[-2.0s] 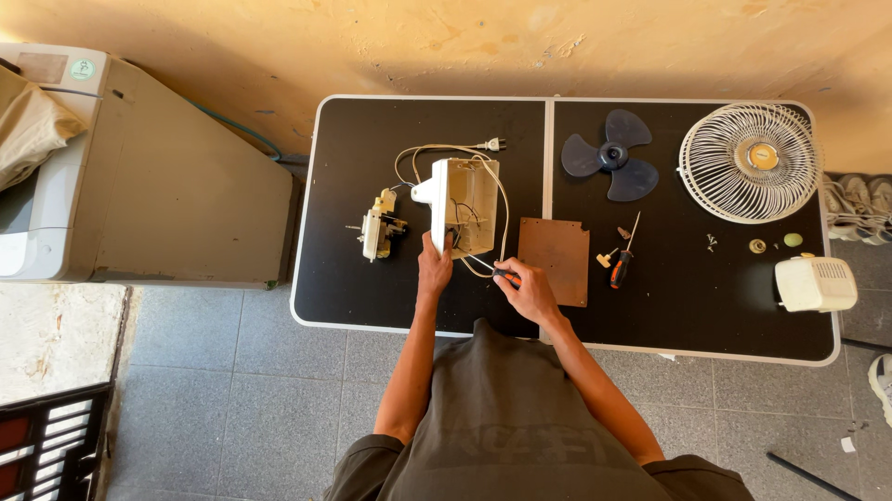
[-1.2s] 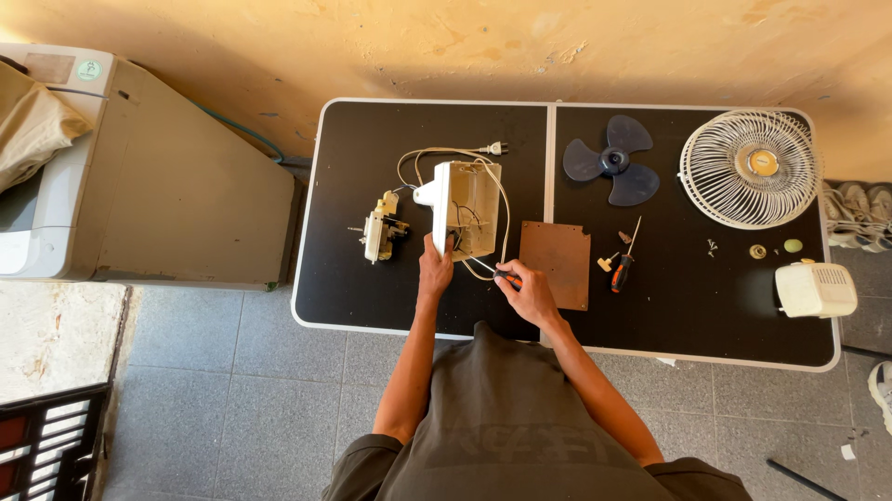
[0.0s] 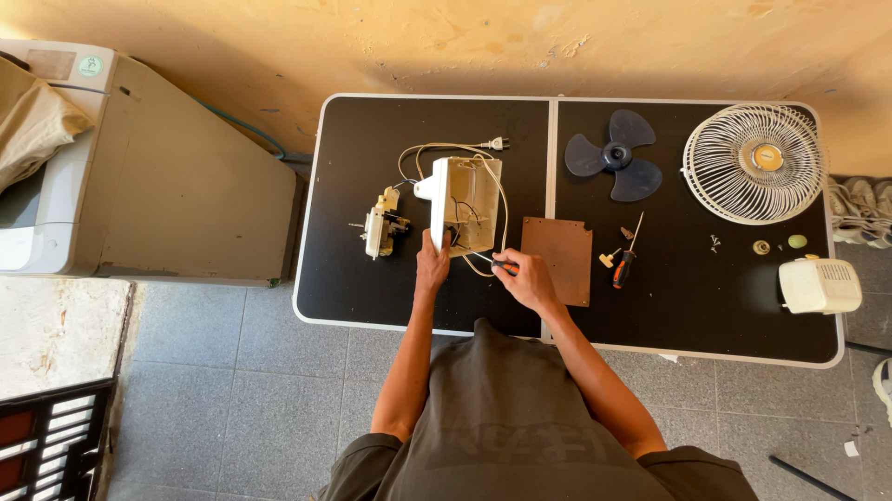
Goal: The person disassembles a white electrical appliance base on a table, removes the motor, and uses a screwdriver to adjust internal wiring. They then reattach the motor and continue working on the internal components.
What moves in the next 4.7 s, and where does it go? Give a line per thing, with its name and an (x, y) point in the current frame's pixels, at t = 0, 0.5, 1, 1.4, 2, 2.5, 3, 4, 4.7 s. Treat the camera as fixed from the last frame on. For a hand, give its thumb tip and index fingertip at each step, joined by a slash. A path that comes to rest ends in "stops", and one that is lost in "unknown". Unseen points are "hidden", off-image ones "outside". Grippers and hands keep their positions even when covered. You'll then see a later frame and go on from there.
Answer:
right hand: (497, 266)/(497, 257) (489, 261)/(490, 260) (497, 261)/(494, 258) (501, 247)/(506, 233) (503, 250)/(506, 256) (495, 256)/(503, 250) (500, 258)/(501, 258) (499, 260)/(517, 249) (501, 257)/(517, 239)

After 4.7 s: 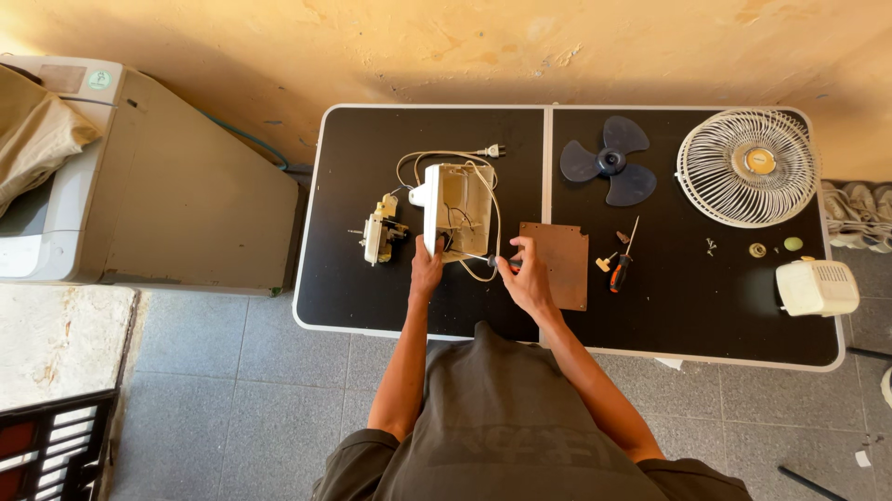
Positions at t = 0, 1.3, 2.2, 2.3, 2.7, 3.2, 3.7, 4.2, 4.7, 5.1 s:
black-handled screwdriver: (495, 260) (492, 261) (494, 264) (493, 262) (490, 264) (491, 262) (500, 267) (461, 247) (459, 244) (507, 239)
right hand: (499, 258)/(514, 241) (491, 272)/(499, 241) (498, 253)/(510, 235) (501, 254)/(513, 236) (490, 265)/(498, 249) (490, 266)/(498, 255) (498, 273)/(501, 261) (456, 251)/(460, 249) (456, 250)/(461, 248) (503, 255)/(502, 253)

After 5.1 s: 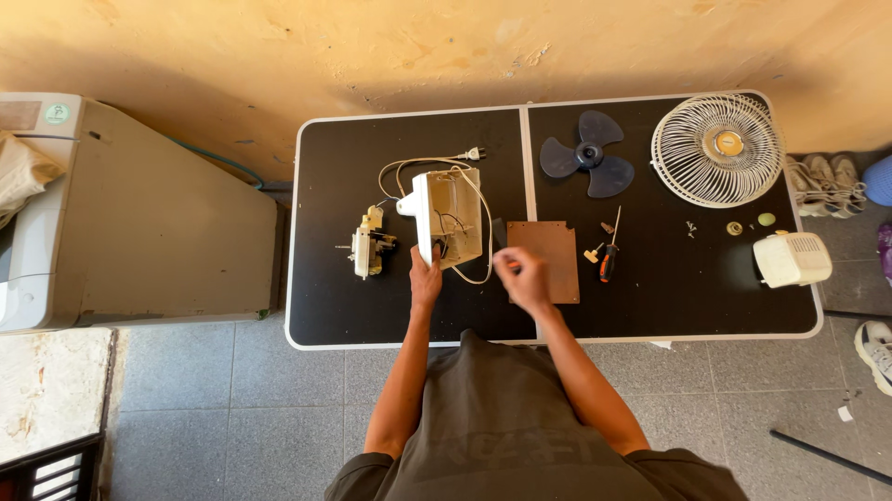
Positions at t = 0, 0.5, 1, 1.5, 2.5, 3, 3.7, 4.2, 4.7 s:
white plastic fan base with cord: (447, 216) (447, 216) (449, 217) (450, 210) (452, 207) (452, 209) (433, 206) (434, 202) (451, 213)
black-handled screwdriver: (502, 244) (614, 240) (605, 222) (451, 249) (461, 241) (462, 240) (439, 239) (437, 230) (478, 239)
left hand: (437, 247)/(427, 247) (434, 245)/(428, 244) (435, 244)/(429, 244) (432, 246)/(432, 240) (443, 243)/(435, 243) (441, 247)/(435, 245) (411, 251)/(421, 243) (402, 245)/(419, 238) (442, 239)/(444, 239)
right hand: (499, 259)/(498, 257) (600, 242)/(605, 241) (587, 227)/(596, 223) (447, 257)/(452, 240) (443, 247)/(453, 235) (441, 249)/(453, 234) (431, 254)/(435, 231) (427, 245)/(432, 222) (463, 248)/(461, 234)

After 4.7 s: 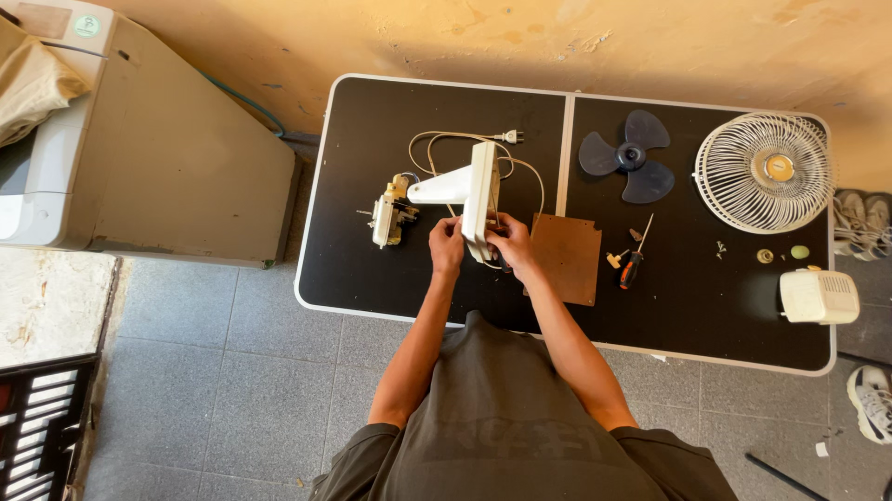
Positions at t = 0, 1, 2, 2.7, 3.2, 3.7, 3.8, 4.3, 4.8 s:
white plastic fan base with cord: (475, 193) (500, 202) (500, 205) (497, 202) (497, 200) (499, 203) (497, 201) (491, 203) (481, 192)
black-handled screwdriver: (499, 225) hidden hidden hidden hidden hidden hidden (502, 233) (480, 220)
left hand: (461, 218)/(463, 219) (491, 231)/(489, 244) (488, 228)/(489, 251) (486, 237)/(480, 239) (480, 249)/(483, 244) (483, 243)/(478, 237) (481, 242)/(475, 237) (492, 252)/(468, 221) (449, 238)/(449, 226)
right hand: (482, 232)/(482, 217) (497, 237)/(504, 233) (496, 238)/(502, 231) (494, 236)/(498, 232) (491, 234)/(497, 231) (494, 235)/(501, 233) (494, 234)/(498, 233) (478, 249)/(495, 228) (460, 235)/(475, 220)

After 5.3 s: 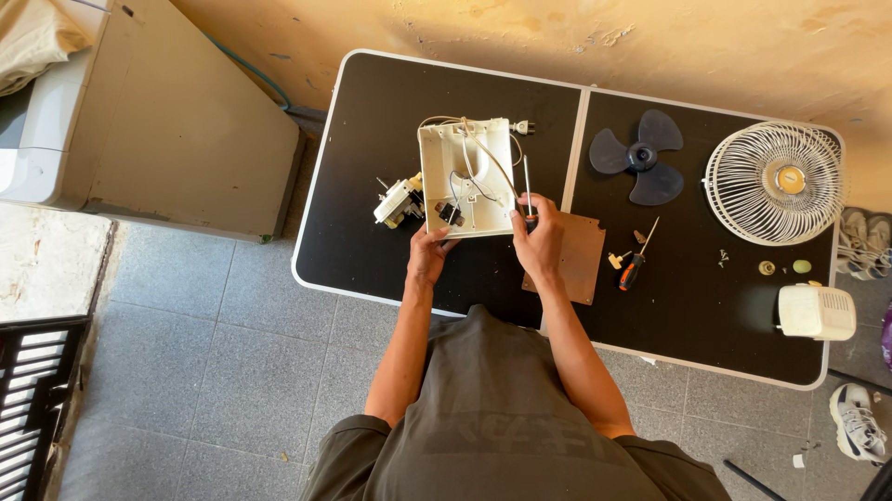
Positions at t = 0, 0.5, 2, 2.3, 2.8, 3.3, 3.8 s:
white plastic fan base with cord: (468, 178) (472, 183) (506, 184) (510, 183) (512, 182) (545, 186) (544, 186)
left hand: (441, 230)/(446, 214) (456, 237)/(453, 212) (470, 228)/(481, 210) (501, 210)/(504, 213) (492, 207)/(496, 216) (492, 189)/(507, 200) (493, 197)/(505, 213)
right hand: (512, 209)/(521, 199) (529, 207)/(530, 200) (494, 223)/(503, 211) (490, 219)/(518, 204) (497, 216)/(519, 202) (532, 214)/(544, 212) (531, 212)/(544, 207)

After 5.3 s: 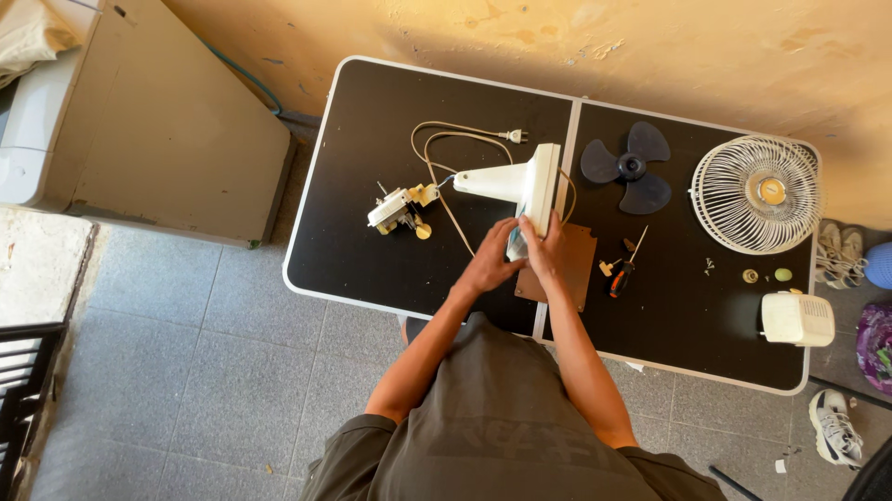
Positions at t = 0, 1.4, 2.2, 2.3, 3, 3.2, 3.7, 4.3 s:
white plastic fan base with cord: (532, 192) (507, 193) (491, 191) (488, 189) (492, 188) (493, 192) (491, 200) (495, 210)
small wired rotary switch: hidden (535, 210) (524, 206) (517, 202) (509, 210) (519, 204) (535, 200) (519, 198)
left hand: (528, 260)/(518, 219) (495, 225)/(481, 211) (454, 227)/(448, 214) (449, 226)/(445, 214) (452, 225)/(448, 212) (452, 227)/(447, 214) (450, 234)/(447, 220) (457, 254)/(459, 230)
right hand: (524, 219)/(534, 210) (542, 210)/(532, 208) (530, 201)/(524, 199) (525, 201)/(520, 200) (518, 208)/(511, 208) (526, 205)/(519, 206) (540, 196)/(538, 194) (524, 199)/(525, 192)

